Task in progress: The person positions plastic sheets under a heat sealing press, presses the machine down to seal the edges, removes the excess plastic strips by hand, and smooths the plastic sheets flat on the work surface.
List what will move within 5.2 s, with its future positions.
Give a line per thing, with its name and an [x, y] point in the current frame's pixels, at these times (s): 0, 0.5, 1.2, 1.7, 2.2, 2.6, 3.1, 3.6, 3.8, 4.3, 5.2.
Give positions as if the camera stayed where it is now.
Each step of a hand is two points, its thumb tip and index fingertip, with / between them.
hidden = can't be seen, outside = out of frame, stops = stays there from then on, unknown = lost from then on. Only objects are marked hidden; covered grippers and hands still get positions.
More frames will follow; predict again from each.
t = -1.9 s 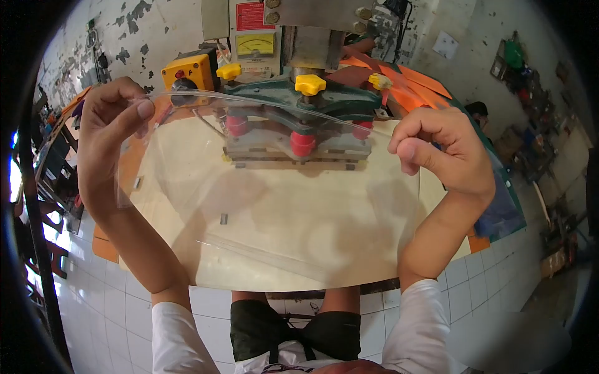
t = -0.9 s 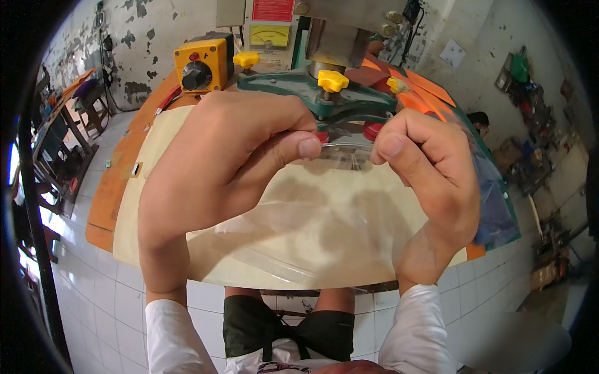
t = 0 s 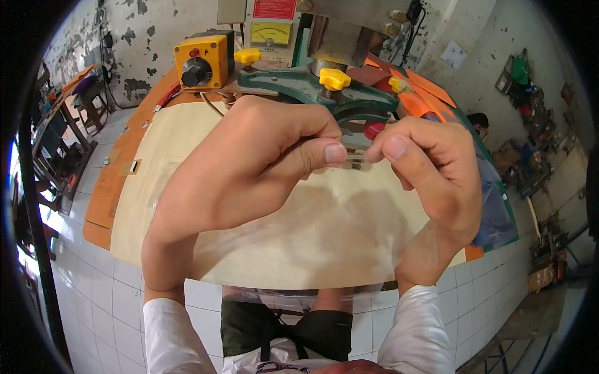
clear plastic sheet: [299, 224] [300, 221] [311, 214] [313, 213] [315, 228] [309, 226] [313, 204] [311, 162] [309, 154] [311, 151] [309, 148]
left hand: [337, 150]/[314, 158] [338, 138]/[314, 149] [313, 136]/[288, 147] [317, 161]/[294, 158] [334, 181]/[316, 177] [329, 175]/[312, 173] [301, 147]/[285, 150] [242, 101]/[226, 105] [237, 81]/[223, 88] [235, 70]/[227, 78] [223, 59]/[223, 66]
right hand: [391, 146]/[377, 159] [408, 137]/[383, 163] [402, 143]/[403, 163] [407, 140]/[410, 162] [392, 174]/[392, 175] [378, 169]/[378, 172] [424, 143]/[423, 144] [450, 111]/[445, 123] [436, 105]/[433, 116] [431, 99]/[430, 108] [430, 102]/[424, 111]

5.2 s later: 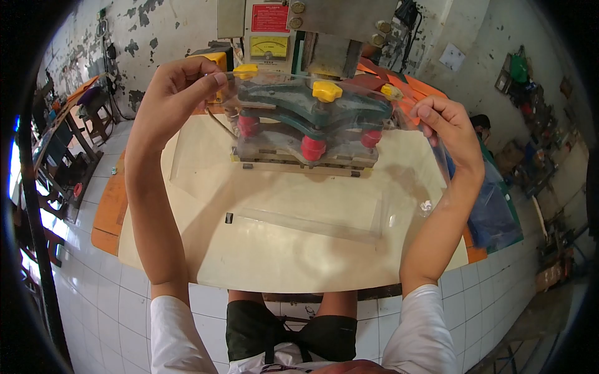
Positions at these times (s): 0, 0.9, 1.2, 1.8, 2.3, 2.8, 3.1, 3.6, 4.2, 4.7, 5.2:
clear plastic sheet: [304, 157] [300, 154] [302, 154] [288, 190] [293, 203] [296, 205] [292, 207] [293, 205] [291, 215] [291, 213] [288, 220]
left hand: [222, 77]/[223, 83] [199, 66]/[200, 76] [195, 65]/[196, 74] [271, 121]/[268, 123] [296, 151]/[289, 153] [301, 162]/[293, 157] [297, 165]/[290, 158] [292, 159]/[287, 151] [298, 169]/[286, 166] [302, 162]/[294, 159] [300, 168]/[296, 162]
right hand: [420, 107]/[415, 117] [425, 117]/[408, 98] [426, 122]/[406, 97] [362, 131]/[357, 98] [324, 144]/[326, 140] [317, 144]/[319, 146] [320, 135]/[314, 149] [336, 127]/[324, 128] [322, 156]/[312, 136] [324, 153]/[324, 135] [321, 162]/[313, 143]

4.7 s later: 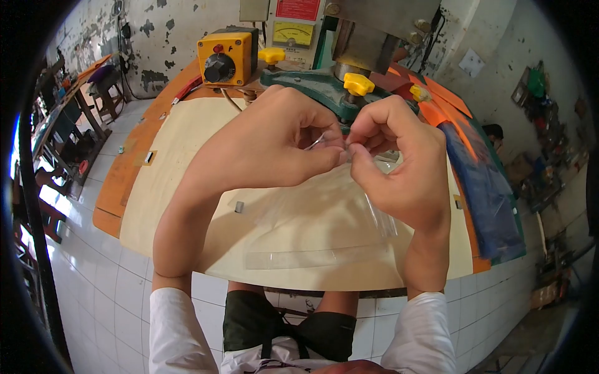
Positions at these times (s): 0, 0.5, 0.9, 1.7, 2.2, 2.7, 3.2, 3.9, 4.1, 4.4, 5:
clear plastic sheet: [316, 210] [311, 217] [311, 218] [314, 214] [307, 198] [302, 171] [284, 152] [312, 145] [310, 147] [302, 145] [295, 145]
left hand: [332, 157]/[322, 152] [328, 163]/[323, 156] [330, 168]/[318, 160] [332, 164]/[318, 161] [307, 136]/[298, 131] [268, 92]/[259, 92] [172, 46]/[164, 59] [154, 44]/[156, 54] [139, 41]/[146, 51] [129, 45]/[135, 42] [125, 50]/[129, 43]
right hand: [357, 150]/[361, 131] [351, 158]/[347, 138] [351, 162]/[350, 148] [362, 141]/[358, 135] [357, 143]/[353, 141] [381, 130]/[373, 134] [398, 132]/[395, 133] [469, 130]/[450, 132] [463, 139]/[451, 140] [454, 153]/[445, 145] [455, 152]/[447, 151]

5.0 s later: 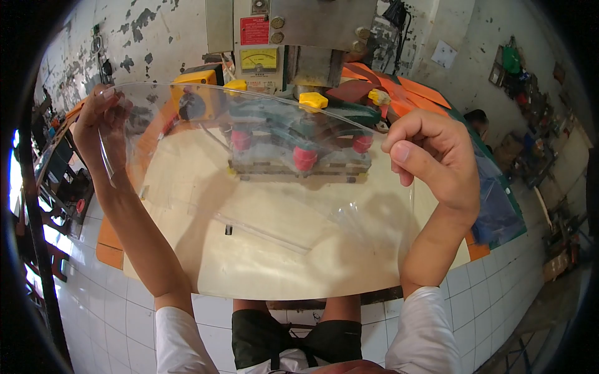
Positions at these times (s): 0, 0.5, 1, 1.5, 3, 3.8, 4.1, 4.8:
clear plastic sheet: [253, 168] [256, 158] [265, 154] [285, 153] [304, 273] [289, 287] [289, 300] [271, 271]
left hand: [107, 99]/[109, 93] [114, 94]/[114, 89] [120, 91]/[128, 85] [163, 85]/[160, 98] [234, 214]/[226, 195] [209, 297]/[214, 288] [180, 298]/[184, 295] [133, 219]/[135, 215]
right hand: [395, 148]/[391, 148] [399, 126]/[397, 130] [406, 116]/[403, 117] [434, 109]/[434, 114] [401, 204]/[400, 193] [392, 290]/[391, 271] [429, 278]/[424, 271] [401, 218]/[403, 220]

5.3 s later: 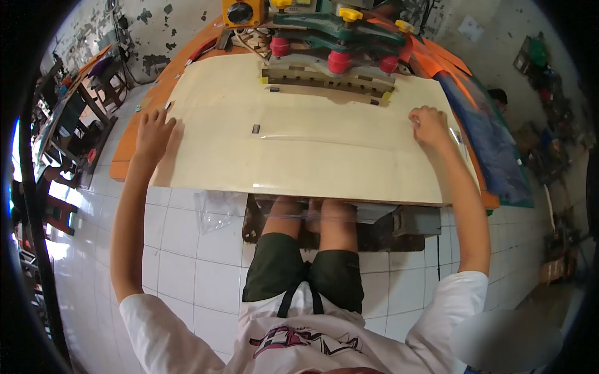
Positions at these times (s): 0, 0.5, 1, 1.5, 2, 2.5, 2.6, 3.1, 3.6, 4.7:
clear plastic sheet: [298, 157] [299, 154] [303, 154] [300, 159] [291, 156] [287, 153] [286, 152] [276, 138] stops
left hand: [164, 132]/[172, 122] outside [418, 372]/[435, 361] outside [246, 118]/[239, 103] unknown
right hand: [419, 120]/[415, 117] [410, 122]/[410, 118] [406, 123]/[410, 117] [415, 116]/[417, 109] [346, 152]/[345, 127] [312, 137]/[308, 109] [292, 147]/[285, 117] [287, 164]/[280, 134] [288, 165]/[286, 140] [287, 153]/[279, 126]

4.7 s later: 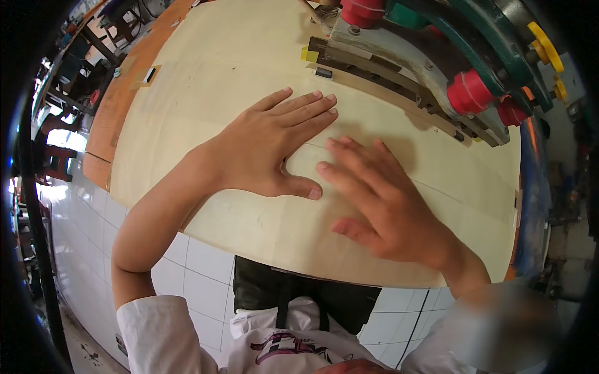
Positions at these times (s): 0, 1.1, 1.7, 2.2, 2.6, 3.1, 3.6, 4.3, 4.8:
clear plastic sheet: [314, 178] [347, 184] [351, 185] [377, 198] [400, 207] [414, 210] [414, 209] [400, 205] [388, 201]
right hand: [332, 231]/[327, 172] [336, 225]/[345, 166] [412, 244]/[432, 197] [451, 240]/[467, 219] [452, 245]/[462, 231] [453, 245]/[459, 228] [454, 244]/[460, 229] [461, 236]/[472, 209] [451, 235]/[459, 208]

